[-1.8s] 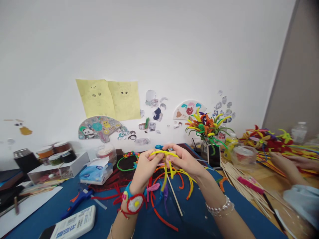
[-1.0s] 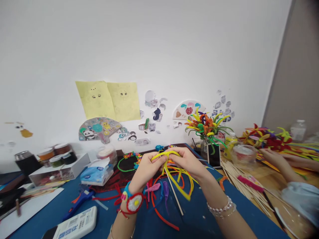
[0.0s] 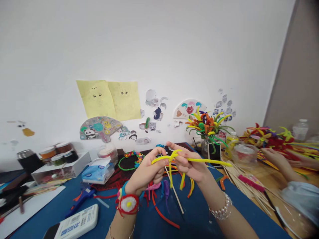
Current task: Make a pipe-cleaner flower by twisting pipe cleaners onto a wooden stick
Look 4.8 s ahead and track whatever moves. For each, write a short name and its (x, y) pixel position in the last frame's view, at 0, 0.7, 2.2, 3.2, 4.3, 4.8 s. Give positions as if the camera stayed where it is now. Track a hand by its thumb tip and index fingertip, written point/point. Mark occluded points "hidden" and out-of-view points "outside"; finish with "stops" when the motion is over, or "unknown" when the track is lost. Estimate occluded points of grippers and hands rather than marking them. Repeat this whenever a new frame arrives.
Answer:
long yellow pipe cleaner: (187, 159) (181, 163) (187, 148) (181, 150) (173, 151) (172, 149)
short yellow pipe cleaner: (164, 158) (163, 160) (167, 158) (164, 159) (143, 154) (143, 150)
left hand: (168, 159)/(165, 157) (166, 162)/(167, 165) (171, 161)/(169, 155) (171, 161)/(170, 166) (162, 150)/(150, 159) (155, 146)/(154, 155)
right hand: (180, 154)/(168, 146) (177, 166)/(168, 159) (180, 149)/(177, 149) (178, 151)/(175, 152) (171, 152)/(170, 158) (171, 151)/(168, 157)

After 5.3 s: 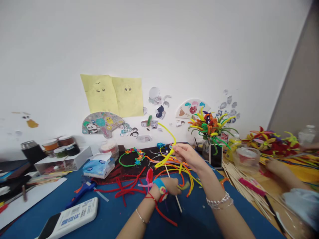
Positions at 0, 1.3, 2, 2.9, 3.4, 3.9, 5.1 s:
long yellow pipe cleaner: (172, 149) (163, 147) (166, 148) (169, 145) (177, 150) (198, 137) (175, 149)
short yellow pipe cleaner: (183, 187) (180, 197) stops
left hand: (184, 188)/(178, 185) (163, 146)/(165, 147) (167, 154)/(167, 155) (168, 155)/(167, 154) (173, 157)/(173, 162) (193, 185)/(191, 195) (173, 152)/(179, 154)
right hand: (175, 147)/(175, 154) (172, 150)/(169, 154) (174, 148)/(172, 150) (176, 148)/(174, 153) (176, 146)/(171, 147) (197, 132)/(194, 131) (176, 144)/(173, 145)

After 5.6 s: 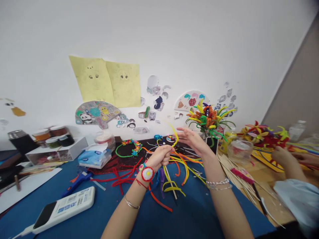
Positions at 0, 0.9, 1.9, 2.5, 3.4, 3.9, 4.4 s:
long yellow pipe cleaner: (173, 145) (178, 153) (168, 166) (166, 167) (169, 167) (171, 174) (169, 179)
left hand: (171, 147)/(173, 152) (176, 161)/(184, 153) (168, 164)/(166, 167) (163, 167)/(161, 172) (165, 176)/(163, 180) (164, 172)/(165, 174) (167, 178)/(166, 181)
right hand: (184, 132)/(178, 130) (196, 131)/(199, 138) (168, 162)/(167, 167) (166, 167)/(170, 175) (170, 160)/(174, 168) (174, 156)/(169, 166) (171, 177)/(172, 181)

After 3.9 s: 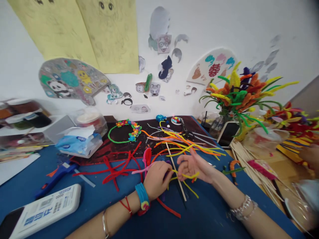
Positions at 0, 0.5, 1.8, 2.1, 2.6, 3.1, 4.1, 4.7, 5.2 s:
long yellow pipe cleaner: (182, 176) (178, 181) (191, 194) (194, 200) (194, 200) hidden hidden hidden hidden
pink pipe-cleaner petal: (142, 171) (142, 171) (142, 171) (142, 171) (147, 155) (136, 112) (121, 92) (136, 105) (106, 92)
thin dark stick: hidden hidden hidden hidden (157, 146) (144, 139) (148, 129) (154, 133) (148, 132)
left hand: (172, 172)/(172, 173) (176, 181)/(174, 183) (184, 209)/(174, 204) (178, 189)/(170, 184) (149, 157)/(143, 162) (140, 115)/(142, 110) (135, 110)/(138, 94) (148, 128)/(149, 111) (134, 117)/(141, 109)
right hand: (188, 151)/(180, 164) (181, 180)/(182, 182) (200, 189)/(198, 193) (188, 159)/(196, 169) (161, 148)/(167, 153) (147, 136)/(147, 142) (150, 138)/(142, 128) (151, 142)/(141, 132) (150, 143)/(140, 135)

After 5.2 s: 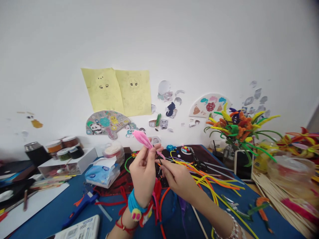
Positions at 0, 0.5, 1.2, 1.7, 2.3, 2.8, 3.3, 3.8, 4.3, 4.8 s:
pink pipe-cleaner petal: (145, 141) (139, 139) (137, 139) (138, 140) (139, 140) (137, 142) (136, 141) (136, 142) (133, 145) (138, 139)
thin dark stick: (161, 160) (158, 159) (159, 162) (159, 164) (159, 165) (158, 168) (161, 168) (161, 169) (158, 173) (160, 173)
left hand: (155, 150)/(158, 145) (144, 146)/(146, 139) (140, 146)/(143, 138) (141, 147)/(144, 140) (142, 148)/(146, 142) (142, 151)/(147, 146) (140, 149)/(144, 144) (141, 150)/(144, 144) (141, 152)/(144, 146) (140, 146)/(143, 142)
right hand: (164, 168)/(156, 163) (164, 171)/(156, 164) (166, 174)/(158, 168) (166, 173)/(159, 169) (166, 174)/(160, 175) (164, 175)/(157, 182) (170, 179)/(160, 165) (169, 179)/(157, 167) (164, 181)/(153, 171) (166, 177)/(155, 176)

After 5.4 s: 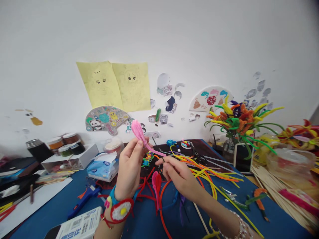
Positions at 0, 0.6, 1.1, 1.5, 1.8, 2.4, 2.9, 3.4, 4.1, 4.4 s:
pink pipe-cleaner petal: (141, 135) (152, 137) (147, 140) (147, 140) (132, 163) (148, 143) (153, 139) (151, 143) (149, 143) (148, 142)
thin dark stick: (164, 163) (167, 168) (162, 171) (162, 170) (169, 162) (169, 161) (169, 161) (169, 161) (167, 166) (165, 165)
left hand: (142, 142)/(147, 139) (158, 147)/(156, 147) (153, 146)/(151, 146) (149, 148)/(151, 146) (164, 158)/(171, 145) (161, 154)/(162, 153) (165, 152)/(166, 149) (166, 153)/(168, 150) (162, 152)/(167, 151) (161, 151)/(165, 154)
right hand: (166, 163)/(158, 163) (166, 161)/(158, 165) (159, 168)/(158, 177) (160, 170)/(157, 178) (168, 165)/(169, 177) (168, 165)/(171, 175) (167, 162)/(163, 172) (168, 163)/(161, 162) (164, 167)/(161, 176) (165, 168)/(163, 179)

